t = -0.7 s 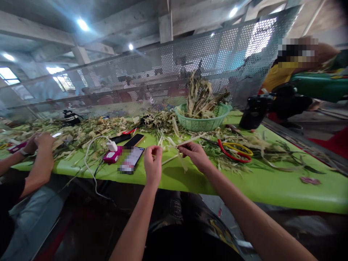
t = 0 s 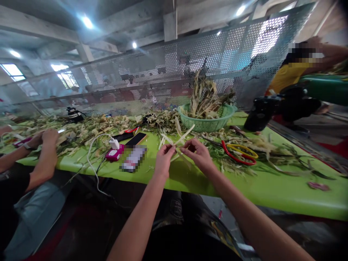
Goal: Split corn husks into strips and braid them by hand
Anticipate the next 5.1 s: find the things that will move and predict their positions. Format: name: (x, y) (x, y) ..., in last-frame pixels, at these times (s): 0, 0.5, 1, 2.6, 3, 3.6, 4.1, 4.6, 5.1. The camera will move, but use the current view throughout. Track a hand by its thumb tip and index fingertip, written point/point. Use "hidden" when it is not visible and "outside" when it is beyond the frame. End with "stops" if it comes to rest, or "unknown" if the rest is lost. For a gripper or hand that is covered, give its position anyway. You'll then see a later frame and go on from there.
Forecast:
pale corn husk strip braid: (176, 145) (177, 145) (178, 145) (178, 148) (177, 150) (177, 151) (179, 151) (181, 152) (183, 152)
left hand: (176, 146)/(175, 147) (177, 146)/(176, 146) (177, 146)/(176, 147) (178, 149)/(177, 148) (177, 148)/(176, 148) (175, 150)/(176, 152) (177, 152)/(178, 151) (179, 154)/(178, 155) (181, 155)/(180, 153)

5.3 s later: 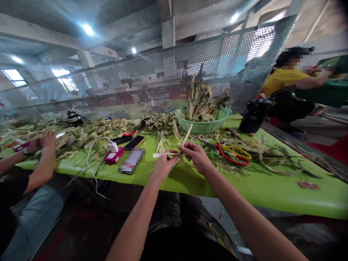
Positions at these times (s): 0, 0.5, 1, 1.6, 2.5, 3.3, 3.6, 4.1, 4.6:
right hand: (180, 147)/(182, 150) (177, 153)/(176, 152) (180, 154)/(178, 154) (178, 152)/(177, 152) (178, 155)/(178, 153) (177, 154)/(176, 151) (178, 154)/(178, 153) stops

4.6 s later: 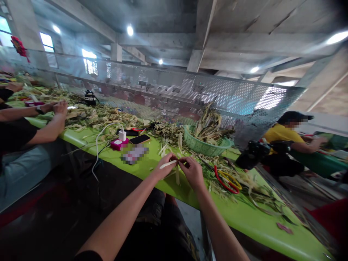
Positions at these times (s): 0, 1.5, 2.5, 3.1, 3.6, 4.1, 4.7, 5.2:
right hand: (180, 162)/(179, 161) (181, 162)/(182, 162) (181, 163)/(181, 163) (183, 163)/(183, 164) (181, 160)/(183, 161) (180, 155)/(178, 150) (181, 154)/(183, 158) (189, 150)/(192, 158)

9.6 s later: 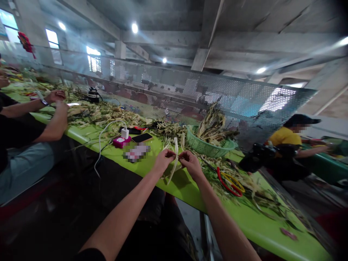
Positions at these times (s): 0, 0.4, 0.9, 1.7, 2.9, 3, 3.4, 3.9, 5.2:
right hand: (180, 160)/(180, 157) (180, 156)/(181, 157) (182, 154)/(184, 156) (179, 156)/(178, 156) (183, 155)/(185, 155) (183, 153)/(183, 153) (175, 159)/(177, 161) (175, 161)/(175, 155) (183, 154)/(186, 154)

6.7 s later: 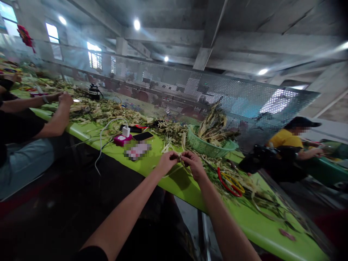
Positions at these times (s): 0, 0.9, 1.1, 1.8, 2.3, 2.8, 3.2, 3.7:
left hand: (181, 160)/(179, 158) (180, 160)/(178, 159) (179, 155)/(176, 155) (179, 155)/(176, 152) (178, 155)/(176, 149) (178, 159)/(178, 149) (177, 153)/(177, 153) (177, 157)/(175, 154)
right hand: (181, 157)/(182, 157) (189, 154)/(190, 154) (187, 155)/(189, 153) (186, 152)/(185, 148) (178, 156)/(178, 155) (183, 155)/(184, 153) stops

